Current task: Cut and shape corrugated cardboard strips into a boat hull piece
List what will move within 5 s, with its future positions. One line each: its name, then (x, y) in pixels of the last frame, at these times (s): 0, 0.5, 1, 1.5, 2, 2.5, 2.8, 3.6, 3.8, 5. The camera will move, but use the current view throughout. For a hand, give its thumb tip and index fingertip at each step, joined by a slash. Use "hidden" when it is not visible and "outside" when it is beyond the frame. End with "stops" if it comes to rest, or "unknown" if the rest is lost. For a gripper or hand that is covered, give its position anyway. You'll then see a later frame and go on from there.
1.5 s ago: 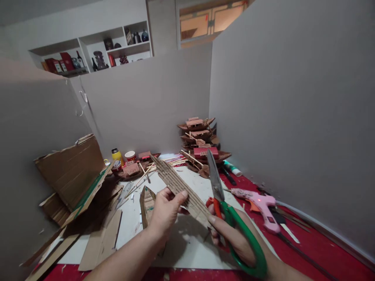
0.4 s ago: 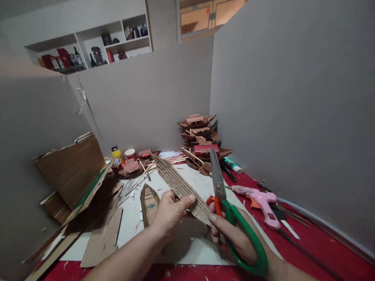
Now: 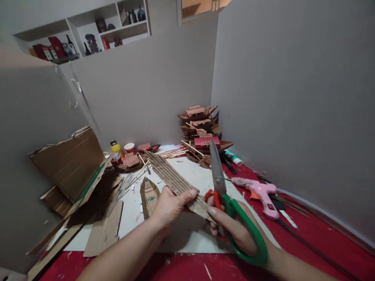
pointed corrugated cardboard strip: (178, 184) (176, 182) (174, 177) (156, 169) (138, 158) (131, 156) (151, 160) (207, 192) (208, 190) (224, 173)
green and orange scissors: (224, 200) (227, 195) (225, 196) (227, 194) (207, 207) (212, 204) (220, 197) (233, 187) (237, 189) (246, 173)
left hand: (198, 191)/(198, 193) (192, 184)/(193, 186) (202, 189)/(199, 192) (188, 181)/(184, 180) (170, 168)/(167, 167) (165, 168)/(161, 171) (178, 180)/(172, 186) (212, 229)/(215, 227) (215, 226)/(220, 228) (205, 202)/(203, 198)
right hand: (206, 204)/(206, 209) (210, 198)/(211, 206) (208, 203)/(210, 206) (210, 201)/(213, 205) (199, 220)/(208, 221) (206, 215)/(206, 217) (210, 202)/(210, 207) (210, 197)/(214, 194) (211, 196)/(215, 192) (223, 181)/(229, 179)

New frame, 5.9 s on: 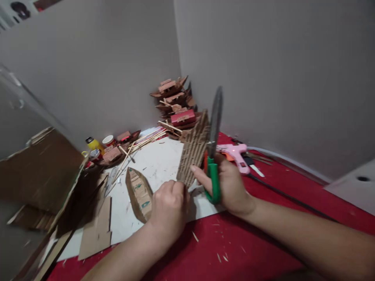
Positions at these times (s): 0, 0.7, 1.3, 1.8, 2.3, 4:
pointed corrugated cardboard strip: (193, 152) (180, 150) (185, 147) (191, 143) (183, 149) (181, 153)
green and orange scissors: (212, 156) (195, 165) (196, 154) (201, 147) (196, 157) (194, 160)
small brown paper scrap: hidden hidden (173, 179) (161, 171) (208, 256) (208, 256)
left hand: (182, 190)/(184, 194) (182, 183)/(183, 192) (184, 177)/(182, 183) (167, 172)/(166, 174) (183, 184)/(180, 183) (163, 168)/(158, 160)
right hand: (190, 167)/(197, 164) (188, 172)/(191, 168) (188, 169)/(196, 164) (189, 161)/(200, 155) (189, 171)/(195, 164) (183, 178)/(192, 168)

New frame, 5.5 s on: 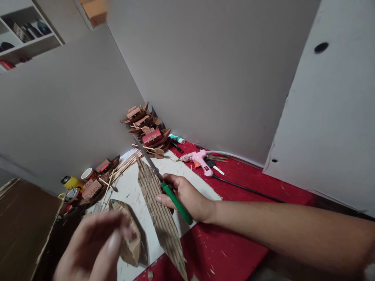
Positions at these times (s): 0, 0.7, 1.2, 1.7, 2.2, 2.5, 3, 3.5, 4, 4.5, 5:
pointed corrugated cardboard strip: (160, 215) (112, 209) (115, 226) (109, 274) (114, 280) (144, 256) (149, 234) (150, 228) (153, 227) (154, 238) (154, 242)
left hand: (119, 218)/(117, 202) (115, 192)/(113, 187) (121, 208)/(120, 201) (112, 242)/(110, 230) (116, 247)/(120, 236) (145, 228)/(149, 219) (149, 211)/(152, 217) (146, 208)/(145, 206) (148, 216)/(149, 208) (147, 218)/(151, 216) (147, 217)/(151, 220)
right hand: (153, 205)/(161, 191) (170, 190)/(170, 188) (173, 252)/(163, 214) outside (148, 267)/(152, 276) (134, 213)/(141, 211) (144, 203)/(150, 204) (144, 201)/(151, 207) (144, 201)/(154, 210) (145, 209)/(156, 218) (144, 209)/(155, 216)

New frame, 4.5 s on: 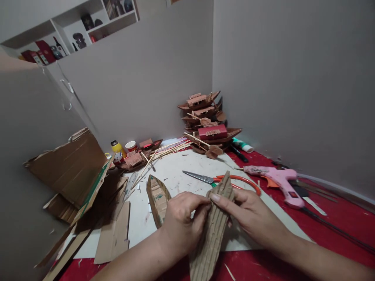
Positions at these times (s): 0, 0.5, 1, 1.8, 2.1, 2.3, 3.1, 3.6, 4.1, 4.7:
pointed corrugated cardboard strip: (212, 229) (212, 233) (216, 219) (214, 229) (215, 234) (214, 234) (212, 231) (214, 240) (208, 219) (217, 234)
left hand: (207, 205)/(212, 206) (205, 204)/(209, 209) (216, 200)/(210, 201) (216, 205)/(219, 199) (219, 209)/(224, 207) (219, 208)/(223, 206) (214, 208)/(221, 204) (215, 211)/(225, 210) (208, 196)/(204, 194) (208, 196)/(204, 194)
right hand: (208, 195)/(212, 210) (209, 195)/(213, 208) (213, 182)/(217, 194) (214, 195)/(207, 195) (214, 196)/(210, 201) (213, 199)/(210, 203) (209, 199)/(204, 201) (210, 201)/(208, 206) (218, 179)/(219, 184) (207, 197)/(211, 204)

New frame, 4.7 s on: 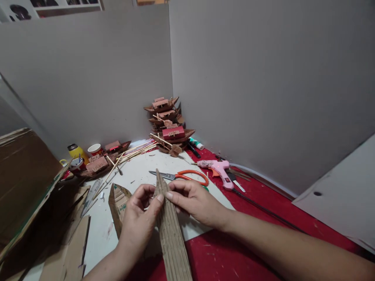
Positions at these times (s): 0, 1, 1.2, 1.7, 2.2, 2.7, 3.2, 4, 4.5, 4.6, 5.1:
pointed corrugated cardboard strip: (171, 233) (172, 254) (171, 247) (176, 250) (169, 248) (163, 245) (161, 242) (160, 245) (158, 242) (156, 239) (164, 239)
left hand: (165, 195)/(162, 194) (170, 210)/(178, 206) (166, 198)/(169, 203) (171, 206)/(174, 211) (170, 200)/(166, 202) (175, 209)/(168, 202) (169, 201)/(163, 194) (171, 204)/(166, 198) (165, 198)/(159, 192) (162, 195)/(155, 189) (173, 202)/(162, 195)
right hand: (163, 197)/(167, 203) (174, 203)/(175, 209) (173, 198)/(175, 204) (169, 201)/(172, 204) (170, 195)/(166, 194) (169, 197)/(168, 203) (170, 198)/(165, 195) (168, 197)/(163, 198) (169, 205)/(167, 211) (170, 203)/(171, 209) (167, 190)/(171, 195)

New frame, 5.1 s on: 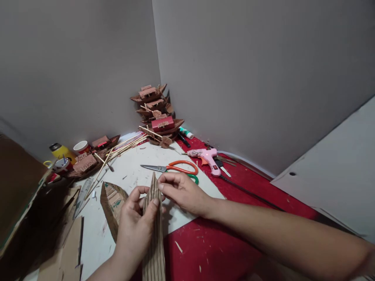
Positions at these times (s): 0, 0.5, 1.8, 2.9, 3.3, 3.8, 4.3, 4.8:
pointed corrugated cardboard strip: (155, 237) (152, 244) (117, 201) (95, 208) (69, 213) (72, 209) (83, 204) (87, 207)
green and orange scissors: (173, 169) (173, 169) hidden (172, 177) (164, 209) (165, 210) (166, 211) (168, 199)
left hand: (162, 199)/(152, 192) (162, 197)/(154, 192) (141, 197)/(143, 189) (129, 203)/(124, 207) (110, 204)/(109, 210) (114, 200)/(113, 202) (118, 200)/(119, 202) (112, 199)/(111, 201)
right hand: (157, 187)/(160, 192) (161, 188)/(158, 185) (160, 184)/(163, 182) (169, 189)/(177, 186) (165, 238)/(169, 221) (166, 236)/(173, 221) (168, 234)/(178, 221) (163, 214)/(178, 210)

